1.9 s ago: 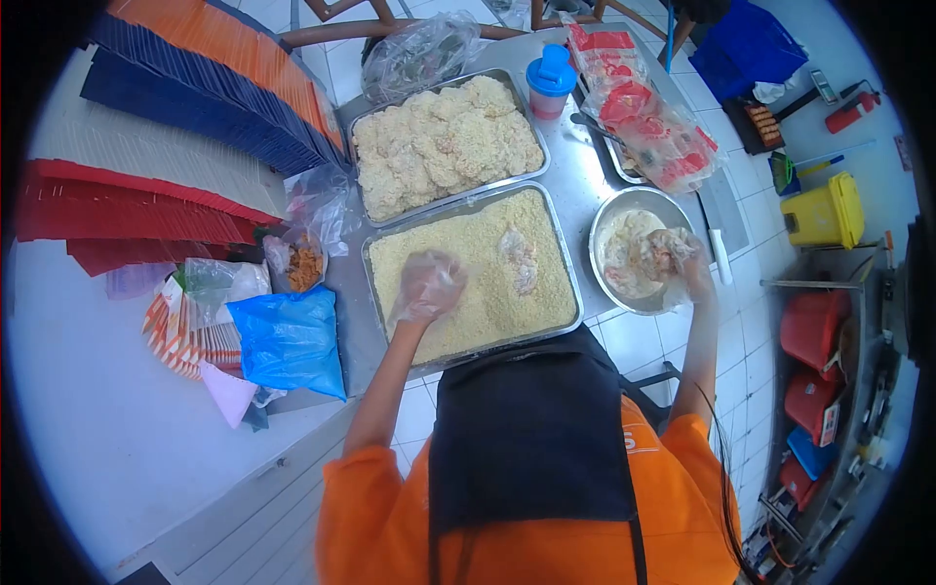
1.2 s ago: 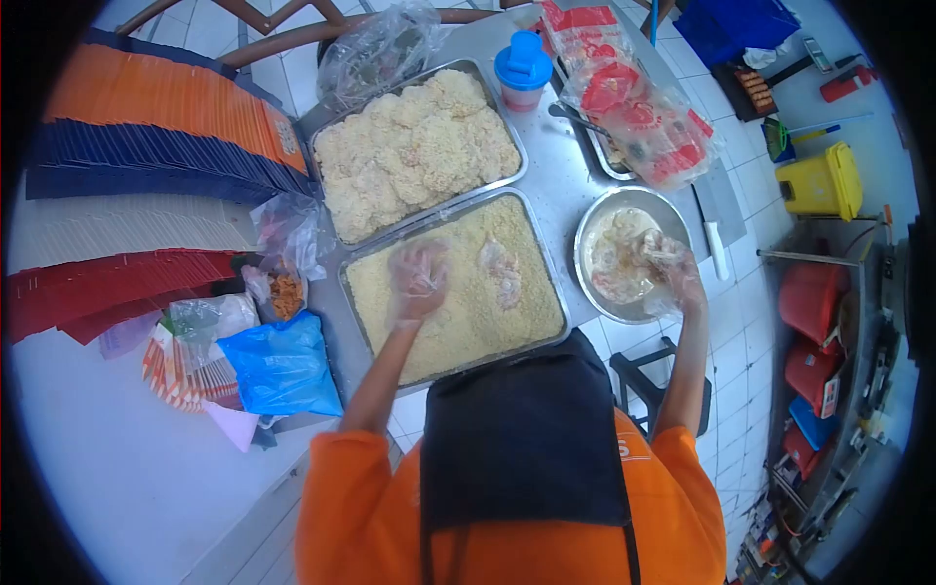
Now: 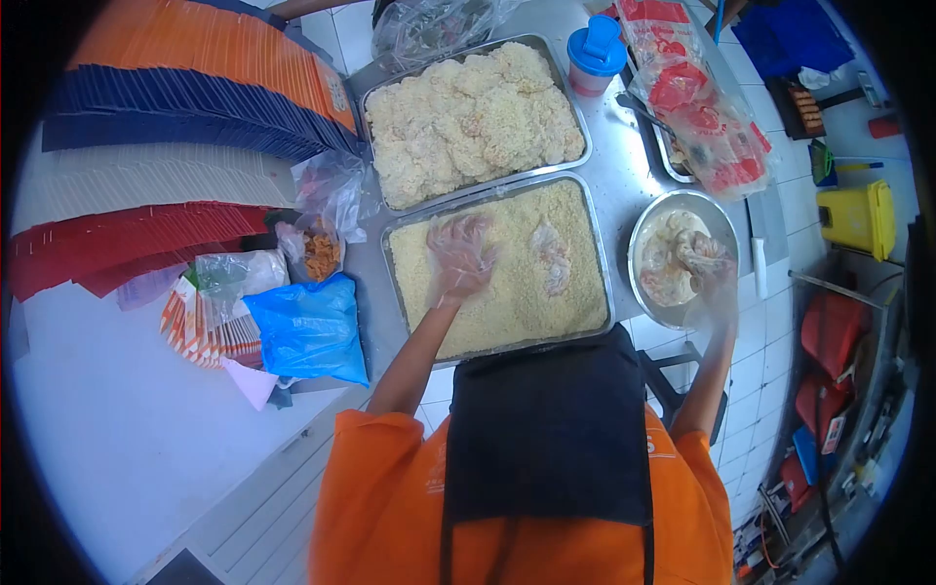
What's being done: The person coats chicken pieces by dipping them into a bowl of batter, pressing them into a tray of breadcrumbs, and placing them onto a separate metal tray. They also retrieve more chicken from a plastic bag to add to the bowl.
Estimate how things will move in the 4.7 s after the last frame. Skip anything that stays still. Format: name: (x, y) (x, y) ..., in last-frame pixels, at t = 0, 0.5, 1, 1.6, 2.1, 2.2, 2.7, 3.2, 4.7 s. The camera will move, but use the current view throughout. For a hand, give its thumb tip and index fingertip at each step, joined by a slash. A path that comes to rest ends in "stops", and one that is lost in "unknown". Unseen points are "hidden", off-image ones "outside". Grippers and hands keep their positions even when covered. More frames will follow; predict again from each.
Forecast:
breaded chicken piece: (462, 253) (448, 262) (465, 244) (503, 112) (542, 121) (544, 121) (550, 128) stops
battered chicken piece: (699, 256) (697, 256) (697, 265) (705, 267) (703, 278) (706, 279) (591, 289) (493, 285) (497, 288)
left hand: (496, 246)/(484, 216) (468, 288)/(460, 250) (476, 270)/(469, 239) (539, 99)/(509, 81) (578, 123)/(571, 77) (576, 121)/(570, 77) (438, 276)/(427, 247) (490, 330)/(444, 272) (524, 278)/(509, 263)
right hand: (695, 254)/(698, 242) (693, 262)/(704, 240) (697, 268)/(710, 250) (694, 272)/(706, 253) (696, 279)/(704, 260) (699, 283)/(706, 263) (587, 311)/(584, 287) (510, 235)/(502, 214) (712, 274)/(713, 253)

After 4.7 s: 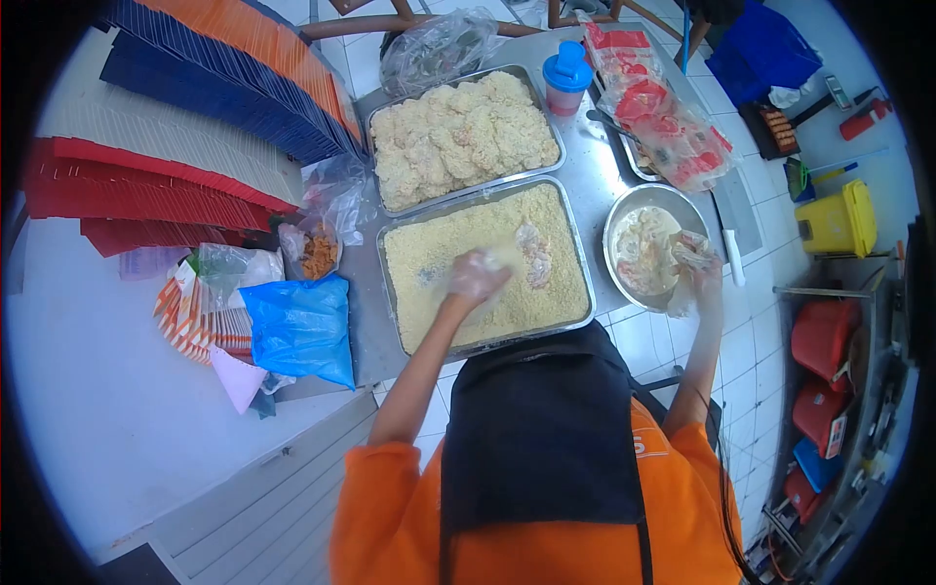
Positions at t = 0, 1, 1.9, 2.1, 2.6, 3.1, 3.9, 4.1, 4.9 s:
battered chicken piece: (534, 256) (534, 256) (533, 237) (538, 234) (541, 221) (547, 215) hidden hidden hidden
battered chicken piece: hidden hidden hidden hidden (639, 270) (629, 279) (652, 271) (662, 262) (638, 254)
left hand: (508, 266)/(494, 256) (513, 287)/(500, 244) (566, 220)/(531, 189) (567, 223)/(533, 188) (567, 212)/(554, 180) (571, 202)/(574, 182) (537, 234)/(520, 203) (532, 276)/(525, 238) (546, 251)/(527, 233)
right hand: (683, 251)/(682, 234) (673, 250)/(674, 232) (669, 242)/(672, 228) (665, 239)/(671, 229) (646, 263)/(644, 252) (630, 272)/(631, 258) (648, 260)/(663, 251) (659, 262)/(670, 249) (639, 255)/(642, 236)

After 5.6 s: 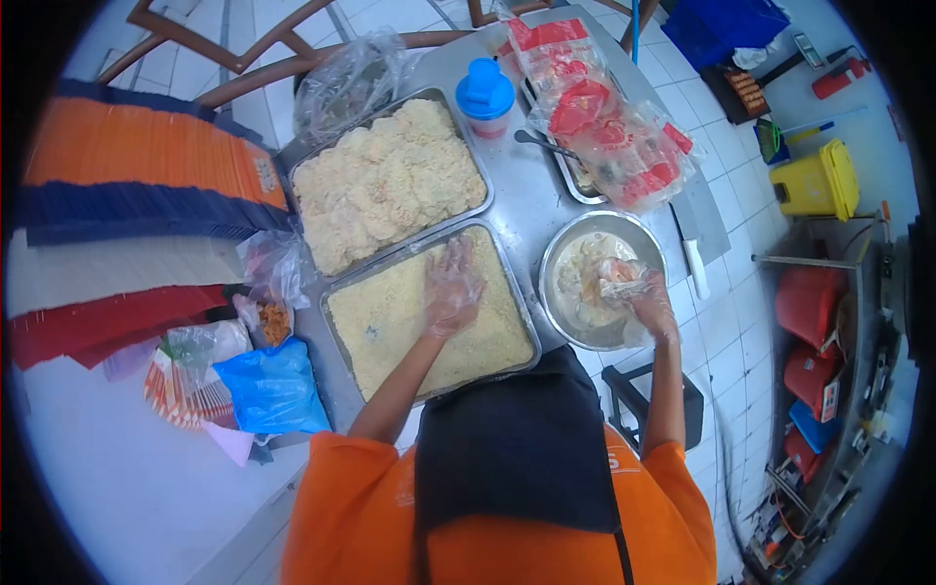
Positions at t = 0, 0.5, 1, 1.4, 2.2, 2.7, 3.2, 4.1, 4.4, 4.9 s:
battered chicken piece: (456, 281) (459, 266) (451, 269) (446, 292) (442, 294) (329, 222) (311, 189) stops
battered chicken piece: hidden hidden hidden hidden hidden hidden hidden hidden (408, 340) (394, 326)
battered chicken piece: (620, 278) (614, 280) (620, 276) (624, 276) (613, 282) (612, 285) (612, 289) (607, 305) (605, 306) (609, 297)
left hand: (480, 273)/(465, 235) (474, 251)/(470, 232) (469, 251)/(463, 242) (473, 277)/(445, 245) (454, 315)/(439, 279) (320, 226)/(318, 189) (310, 167)/(298, 165) (382, 311)/(359, 273) (458, 329)/(422, 281) (419, 304)/(407, 276)
right hand: (608, 278)/(611, 262) (616, 281)/(617, 260) (604, 283)/(611, 258) (602, 283)/(609, 260) (604, 288)/(611, 273) (605, 288)/(613, 275) (605, 288)/(610, 275) (596, 313)/(611, 299) (584, 324)/(603, 305) (593, 314)/(612, 295)

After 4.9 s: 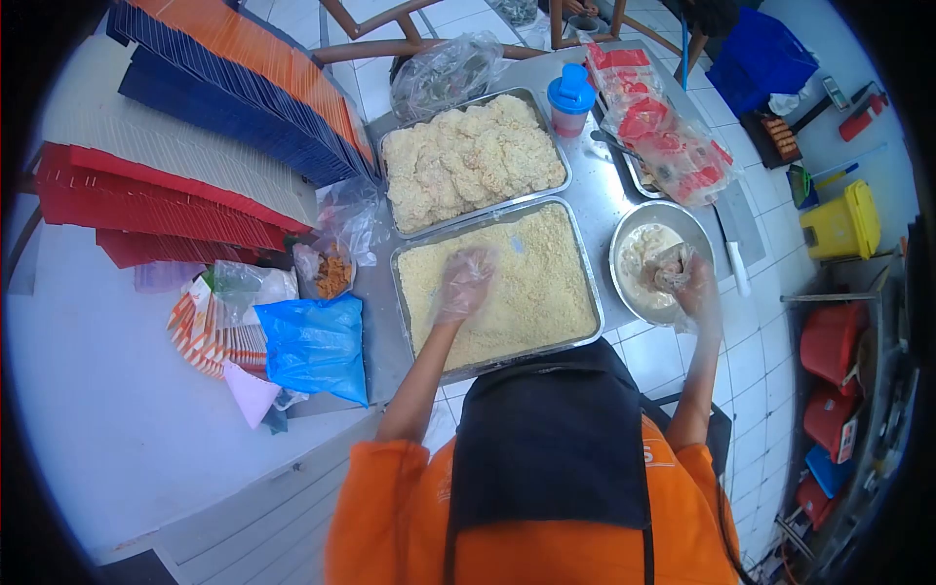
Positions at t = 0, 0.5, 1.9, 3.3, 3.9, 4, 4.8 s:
battered chicken piece: (471, 278) (489, 299) (427, 116) (413, 146) hidden hidden hidden
battered chicken piece: (668, 272) (669, 272) (670, 266) (524, 292) stops
left hand: (495, 265)/(486, 240) (503, 307)/(493, 280) (442, 111)/(423, 111) (506, 329)/(491, 284) (529, 293)/(514, 269) (523, 275)/(507, 246) (524, 299)/(515, 273)
right hand: (661, 272)/(676, 259) (666, 268)/(679, 260) (659, 249)/(670, 247) (592, 242)/(590, 228) (675, 254)/(678, 242) (683, 255)/(685, 244) (683, 265)/(686, 254)

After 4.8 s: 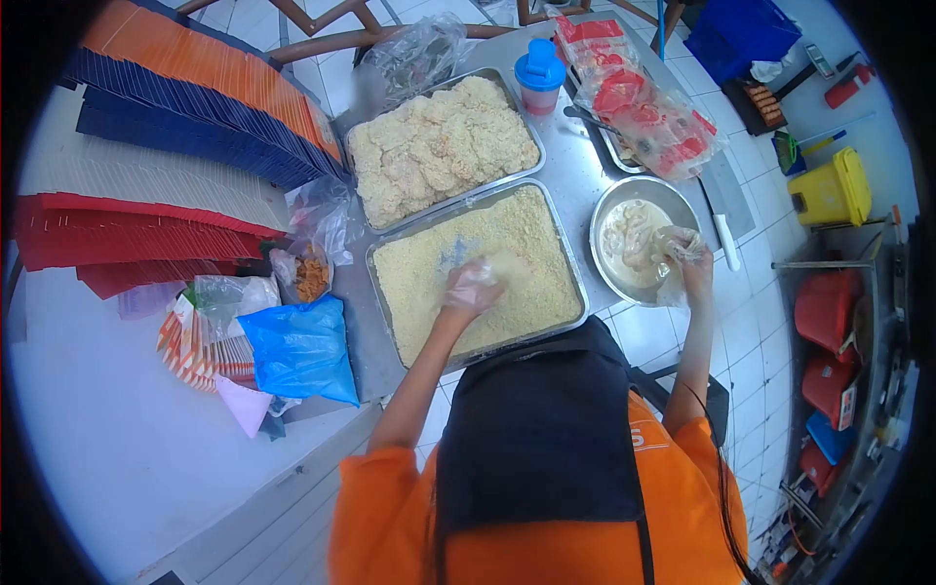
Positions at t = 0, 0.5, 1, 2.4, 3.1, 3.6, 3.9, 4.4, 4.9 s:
battered chicken piece: (502, 273) (464, 269) (478, 257) (460, 251) (440, 264) (471, 238) (468, 240) (457, 274) (464, 265)
battered chicken piece: hidden hidden (642, 232) (650, 225) (675, 224) (658, 230) (665, 236) (663, 242) (672, 257)
left hand: (505, 286)/(494, 260) (489, 278)/(456, 239) (509, 280)/(501, 223) (480, 244)/(477, 224) (451, 244)/(446, 233) (492, 229)/(488, 226) (491, 231)/(484, 227) (480, 259)/(464, 254) (488, 256)/(471, 245)
right hand: (669, 242)/(671, 231) (669, 239)/(670, 228) (638, 246)/(638, 222) (638, 232)/(652, 208) (660, 227)/(664, 220) (647, 238)/(649, 222) (653, 241)/(654, 226) (654, 252)/(657, 235) (666, 262)/(668, 242)

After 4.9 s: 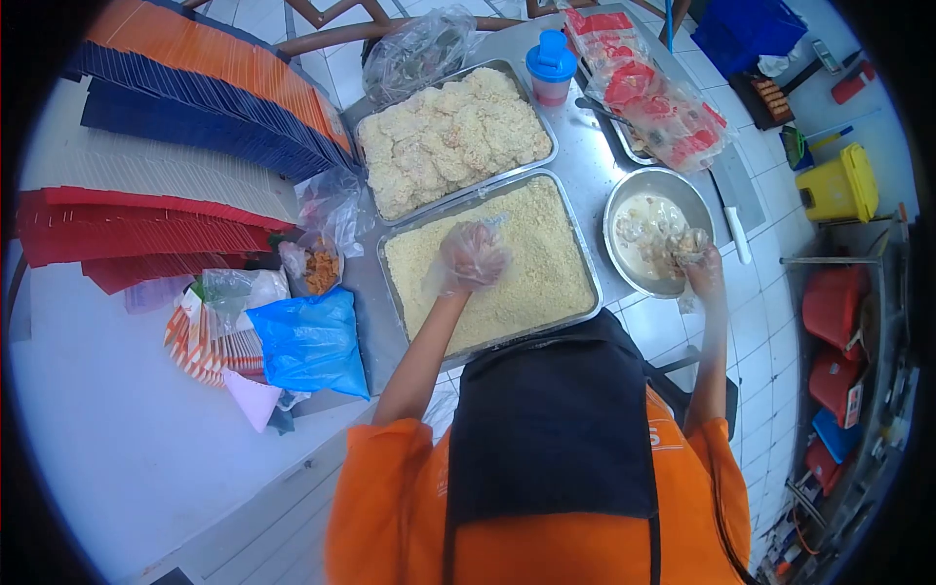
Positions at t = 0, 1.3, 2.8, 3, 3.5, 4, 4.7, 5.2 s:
battered chicken piece: (477, 256) (505, 235) (507, 217) (475, 236) (486, 239) (451, 172) (418, 96) (433, 113)
battered chicken piece: (684, 249) (675, 233) (666, 233) (667, 236) (667, 243) (656, 241) (662, 229) (670, 231)
left hand: (501, 247)/(483, 236) (543, 246)/(525, 193) (531, 224)/(534, 192) (499, 222)/(483, 212) (489, 247)/(476, 225) (428, 142)/(434, 125) (449, 79)/(421, 74) (458, 103)/(440, 77)
right hand: (679, 253)/(681, 233) (666, 240)/(670, 223) (661, 240)/(663, 221) (667, 241)/(669, 225) (663, 245)/(672, 229) (666, 235)/(673, 222) stops

